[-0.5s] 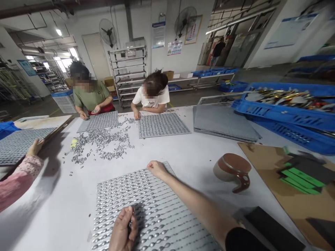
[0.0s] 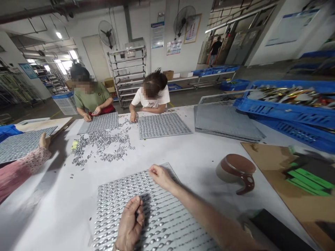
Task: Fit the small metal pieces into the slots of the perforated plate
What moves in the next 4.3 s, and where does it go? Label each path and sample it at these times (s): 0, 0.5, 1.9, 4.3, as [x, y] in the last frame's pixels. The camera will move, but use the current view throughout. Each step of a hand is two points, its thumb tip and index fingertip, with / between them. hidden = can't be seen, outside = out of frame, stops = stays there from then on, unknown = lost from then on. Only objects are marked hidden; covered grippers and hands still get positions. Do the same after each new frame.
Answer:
handful of small silver metal pieces: [137, 213] [144, 197] [152, 208] [151, 218]
left hand: [142, 197]/[138, 202] [147, 183]/[146, 188] [156, 193]/[157, 199] [147, 192]/[156, 203]
right hand: [148, 173]/[148, 175] [152, 175]/[152, 178] [154, 192]/[156, 199] [151, 209]/[152, 216]

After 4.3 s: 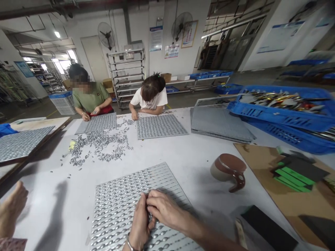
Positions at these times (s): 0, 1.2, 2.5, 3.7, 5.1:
handful of small silver metal pieces: [149, 216] [154, 216] [153, 218] hidden [154, 233]
left hand: [146, 190]/[153, 201] [154, 194]/[158, 205] [151, 194]/[158, 206] unknown
right hand: [149, 207]/[150, 214] [155, 206]/[156, 213] [156, 196]/[156, 201] [160, 227]/[158, 233] [156, 186]/[157, 192]

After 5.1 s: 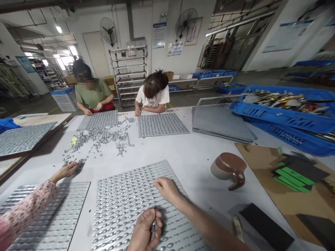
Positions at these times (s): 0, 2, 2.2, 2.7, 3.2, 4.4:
handful of small silver metal pieces: [153, 227] hidden [154, 229] hidden hidden [150, 234]
right hand: [156, 182]/[156, 188] [161, 218]/[159, 222] [163, 208]/[162, 211] [160, 188]/[158, 191] [160, 220]/[160, 226] [161, 192]/[160, 196]

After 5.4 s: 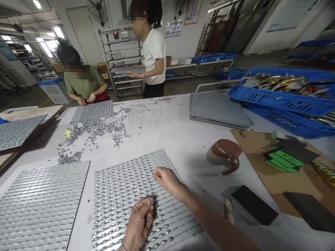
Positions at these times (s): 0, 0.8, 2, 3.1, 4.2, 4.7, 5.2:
handful of small silver metal pieces: [147, 216] [148, 221] [155, 227] [158, 231] [154, 227] [160, 240] [155, 231]
left hand: [152, 202]/[152, 202] [153, 204]/[154, 206] [159, 208]/[160, 217] [158, 206]/[164, 222] [158, 208]/[161, 217] [160, 210]/[168, 229] [161, 211]/[163, 221]
right hand: [156, 176]/[155, 179] [158, 180]/[157, 184] [162, 196]/[163, 202] [164, 218]/[163, 225] [161, 189]/[159, 190] [165, 230]/[166, 236] unknown

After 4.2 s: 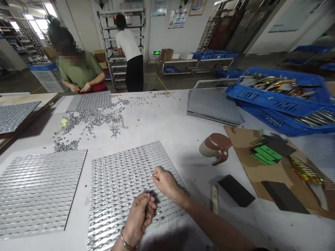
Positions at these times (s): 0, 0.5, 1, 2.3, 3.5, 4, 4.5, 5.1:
handful of small silver metal pieces: [147, 208] [153, 218] [148, 211] [148, 215] [151, 223] [150, 220] [150, 214] [147, 215]
left hand: [152, 192]/[154, 200] [154, 193]/[160, 209] [154, 195]/[156, 203] [153, 198]/[154, 205] [154, 197]/[160, 214] [155, 200]/[154, 213] [154, 200]/[154, 206] [149, 195]/[154, 202]
right hand: [155, 177]/[153, 177] [157, 211]/[158, 216] unknown

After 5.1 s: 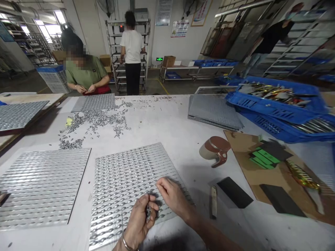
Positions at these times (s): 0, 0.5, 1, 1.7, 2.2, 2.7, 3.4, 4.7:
handful of small silver metal pieces: [148, 211] [154, 218] [151, 218] hidden hidden [154, 219] [149, 213] [154, 218]
left hand: [150, 193]/[155, 200] [157, 198]/[162, 208] [157, 199]/[160, 208] unknown
right hand: [158, 186]/[156, 192] [163, 197]/[161, 202] [161, 188]/[159, 190] [155, 213]/[151, 215] [156, 221]/[154, 224] [159, 211]/[158, 213] [163, 190]/[164, 195] [165, 203]/[167, 207]

